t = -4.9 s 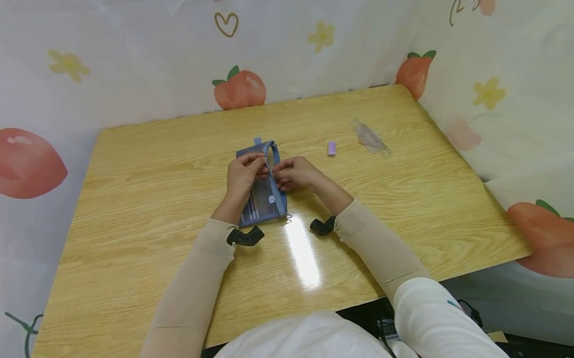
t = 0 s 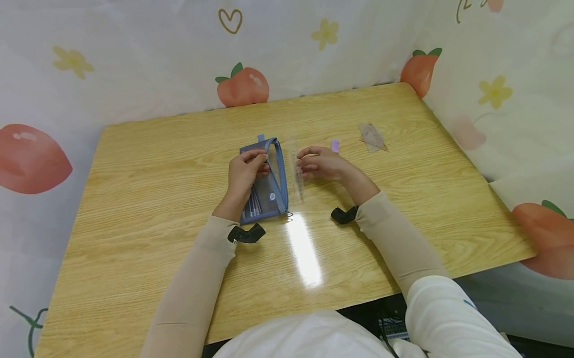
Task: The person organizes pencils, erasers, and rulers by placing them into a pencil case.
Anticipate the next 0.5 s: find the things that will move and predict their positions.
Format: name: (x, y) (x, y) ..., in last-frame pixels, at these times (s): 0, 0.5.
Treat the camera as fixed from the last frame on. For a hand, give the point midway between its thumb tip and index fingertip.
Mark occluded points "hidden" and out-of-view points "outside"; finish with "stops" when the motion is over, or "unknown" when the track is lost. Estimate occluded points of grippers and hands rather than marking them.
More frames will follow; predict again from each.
right hand: (297, 160) (287, 166)

